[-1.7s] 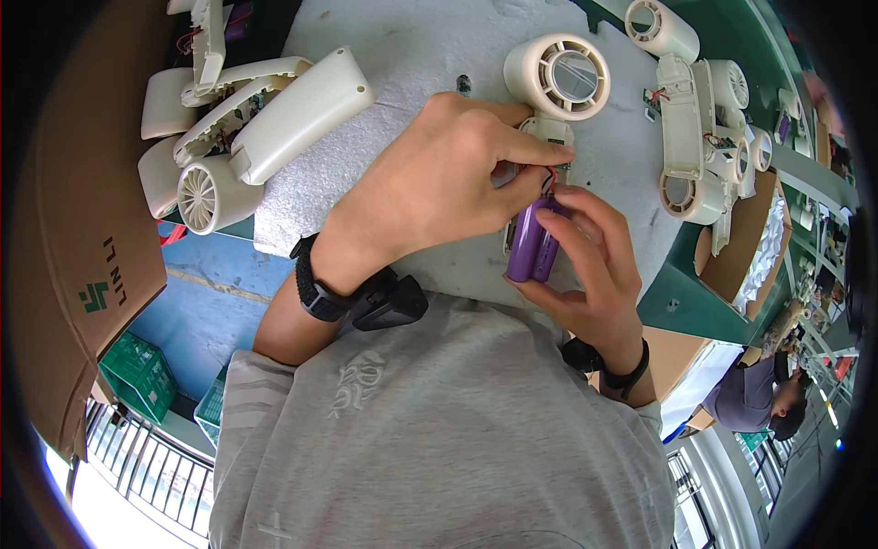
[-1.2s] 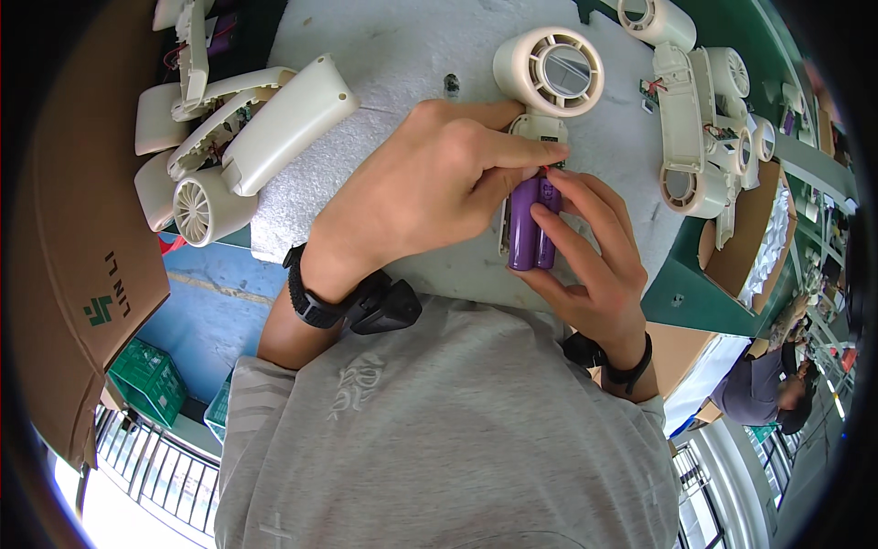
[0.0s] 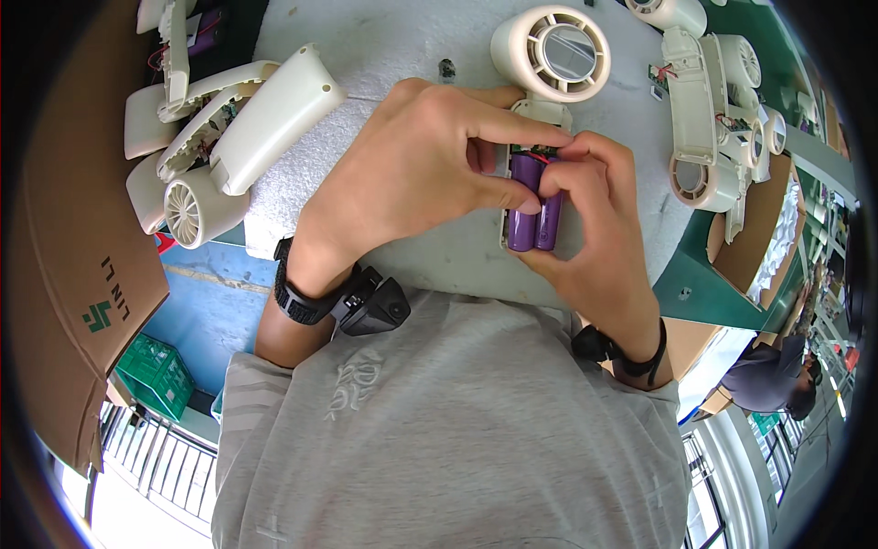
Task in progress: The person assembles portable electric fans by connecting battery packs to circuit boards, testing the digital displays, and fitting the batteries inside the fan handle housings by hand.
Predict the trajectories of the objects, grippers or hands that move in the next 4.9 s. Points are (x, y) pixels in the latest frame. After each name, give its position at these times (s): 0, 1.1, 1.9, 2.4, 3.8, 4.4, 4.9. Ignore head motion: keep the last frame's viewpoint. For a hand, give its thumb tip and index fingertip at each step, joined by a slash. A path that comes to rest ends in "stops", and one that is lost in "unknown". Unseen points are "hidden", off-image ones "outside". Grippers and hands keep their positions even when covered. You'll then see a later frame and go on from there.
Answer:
purple battery pack: (535, 202) (535, 200) (531, 205) outside stops
white fan housing: hidden outside outside outside outside hidden (533, 128)
purple battery pack: hidden outside outside outside hidden hidden (648, 156)
left hand: (512, 205)/(556, 139) (523, 193)/(563, 132) (514, 199)/(557, 138) (542, 164)/(554, 72) (551, 188)/(559, 163) (553, 181)/(563, 133) (533, 167)/(527, 118)
right hand: (522, 241)/(548, 199) (530, 240)/(549, 165) (529, 249)/(530, 180) (592, 10)/outside unknown

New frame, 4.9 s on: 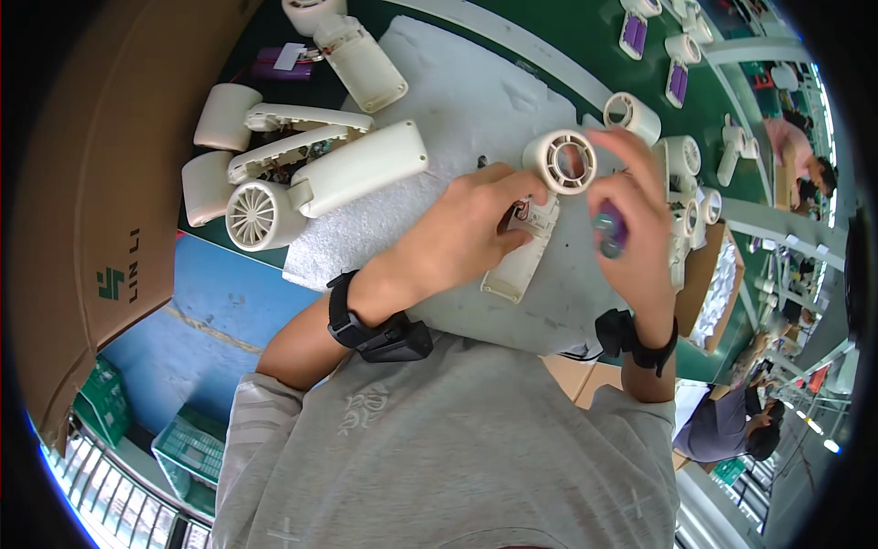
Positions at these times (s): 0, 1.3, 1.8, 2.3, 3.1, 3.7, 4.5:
purple battery pack: (610, 229) (558, 255) (558, 256) (617, 214) (628, 203) (602, 268) (579, 261)
small green circuit board: (521, 211) (531, 242) (528, 235) (523, 225) (518, 222) (514, 220) (519, 211)
left hand: (527, 239)/(530, 204) (503, 245)/(534, 237) (511, 251)/(536, 236) (514, 242)/(530, 232) unknown
right hand: (590, 202)/(608, 201) (536, 244)/(547, 232) (533, 243)/(546, 231) (617, 221)/(619, 159) (659, 229)/(632, 162) (614, 233)/(585, 235) (539, 236)/(540, 225)

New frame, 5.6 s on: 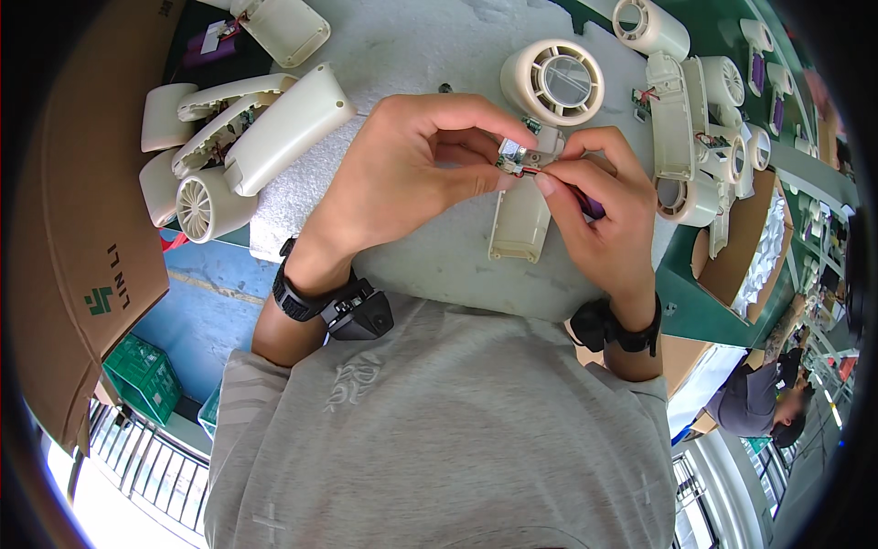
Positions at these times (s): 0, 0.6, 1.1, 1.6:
small green circuit board: (514, 156) (518, 159) (535, 152) (543, 144)
left hand: (504, 178)/(529, 142) (506, 179)/(534, 140) (499, 176)/(550, 128) (495, 169)/(532, 127)
right hand: (543, 179)/(544, 173) (542, 185)/(546, 177) (545, 181)/(552, 149) (542, 169)/(560, 126)

